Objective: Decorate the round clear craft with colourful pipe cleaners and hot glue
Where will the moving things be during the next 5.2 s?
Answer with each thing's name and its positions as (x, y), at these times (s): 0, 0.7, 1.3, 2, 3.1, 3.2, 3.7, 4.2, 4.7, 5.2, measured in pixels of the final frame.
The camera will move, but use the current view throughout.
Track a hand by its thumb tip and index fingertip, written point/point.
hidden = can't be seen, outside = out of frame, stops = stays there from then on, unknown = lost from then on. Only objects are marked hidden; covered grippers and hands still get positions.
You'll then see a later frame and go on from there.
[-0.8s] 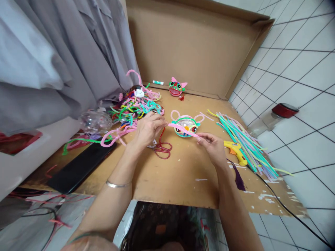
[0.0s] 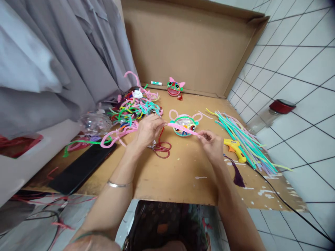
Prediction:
short pink pipe cleaner strip: (185, 129) (183, 128) (185, 117) (186, 119) (184, 123) stops
left hand: (167, 124)/(166, 125) (167, 125)/(166, 128) (169, 118)/(169, 122) (172, 122)/(172, 125) (174, 125)/(172, 128) (174, 125)/(172, 128) (176, 126)/(173, 128) (176, 127)/(174, 128) (176, 127)/(173, 128) (173, 128)/(170, 128)
right hand: (198, 135)/(197, 137) (201, 132)/(199, 135) (203, 120)/(201, 122) (200, 122)/(199, 123) (195, 126)/(196, 128) (195, 127)/(196, 128) (196, 128)/(197, 127) (195, 128)/(199, 128) (195, 129)/(198, 129) (193, 130)/(196, 129)

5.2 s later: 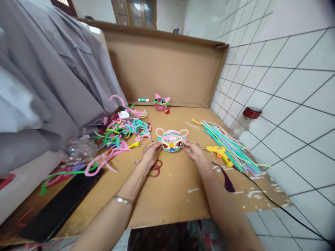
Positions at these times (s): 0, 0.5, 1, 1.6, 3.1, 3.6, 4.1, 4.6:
left hand: (162, 142)/(159, 143) (163, 143)/(159, 143) (165, 142)/(159, 142) (166, 141)/(164, 137) (163, 142)/(162, 138) (163, 144)/(160, 140) (162, 142)/(158, 141) (162, 141)/(158, 143)

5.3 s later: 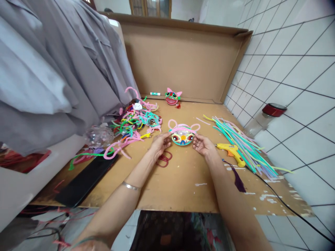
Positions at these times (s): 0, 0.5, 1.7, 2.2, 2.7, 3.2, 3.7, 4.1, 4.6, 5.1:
short pink pipe cleaner strip: (182, 130) (180, 130) (184, 149) (178, 149) (175, 150) (177, 151) (178, 144) (178, 143) (179, 144) (175, 154)
left hand: (172, 133)/(168, 134) (171, 133)/(167, 134) (181, 138)/(179, 138) (182, 137)/(180, 140) (185, 139)/(183, 143) (186, 141)/(184, 143) (185, 139)/(182, 143) (183, 139)/(181, 142) (184, 140)/(181, 142) (185, 144)/(182, 145)
right hand: (194, 136)/(196, 136) (209, 133)/(209, 136) (179, 140)/(181, 143) (178, 143)/(180, 146) (183, 138)/(183, 138) (185, 137)/(187, 140) (185, 136)/(186, 139) (184, 137)/(185, 139) (183, 137)/(185, 139) (217, 144)/(218, 142)

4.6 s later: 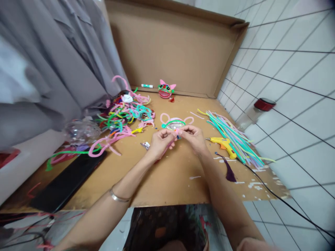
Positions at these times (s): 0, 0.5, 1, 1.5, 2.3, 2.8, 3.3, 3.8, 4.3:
short pink pipe cleaner strip: (173, 139) (168, 148) (174, 148) (174, 147) stops
yellow hot glue gun: (225, 144) (226, 146) (224, 143) (216, 127) (209, 134) stops
left hand: (178, 135)/(175, 137) (180, 139)/(176, 140) (184, 142)/(181, 141) stops
right hand: (177, 131)/(179, 133) (210, 138)/(211, 136) (219, 143)/(227, 147) (209, 130)/(213, 132) (205, 138)/(209, 136) stops

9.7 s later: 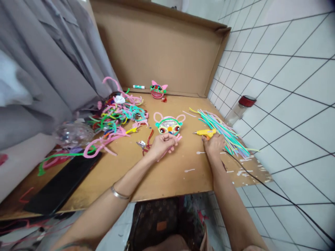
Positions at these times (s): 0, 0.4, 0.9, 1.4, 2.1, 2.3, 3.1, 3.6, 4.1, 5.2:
short pink pipe cleaner strip: (170, 146) (166, 139) (170, 142) (170, 142) (170, 144) (171, 142) (171, 142) (170, 145) (168, 143) (166, 146)
left hand: (179, 140)/(176, 142) (173, 134)/(171, 136) (176, 137)/(173, 139) (178, 137)/(174, 139) (179, 137)/(175, 140) (179, 137)/(175, 141) (180, 140)/(175, 142) (179, 138)/(176, 141) (176, 136)/(172, 139) (176, 136)/(172, 140)
right hand: (204, 137)/(211, 135) (175, 132)/(174, 134) (175, 135)/(175, 137) (176, 135)/(176, 137) (177, 134)/(176, 137) (176, 135)/(176, 138) (175, 136)/(175, 138) (178, 135)/(178, 138) (179, 133)/(177, 137) (184, 133)/(186, 135)

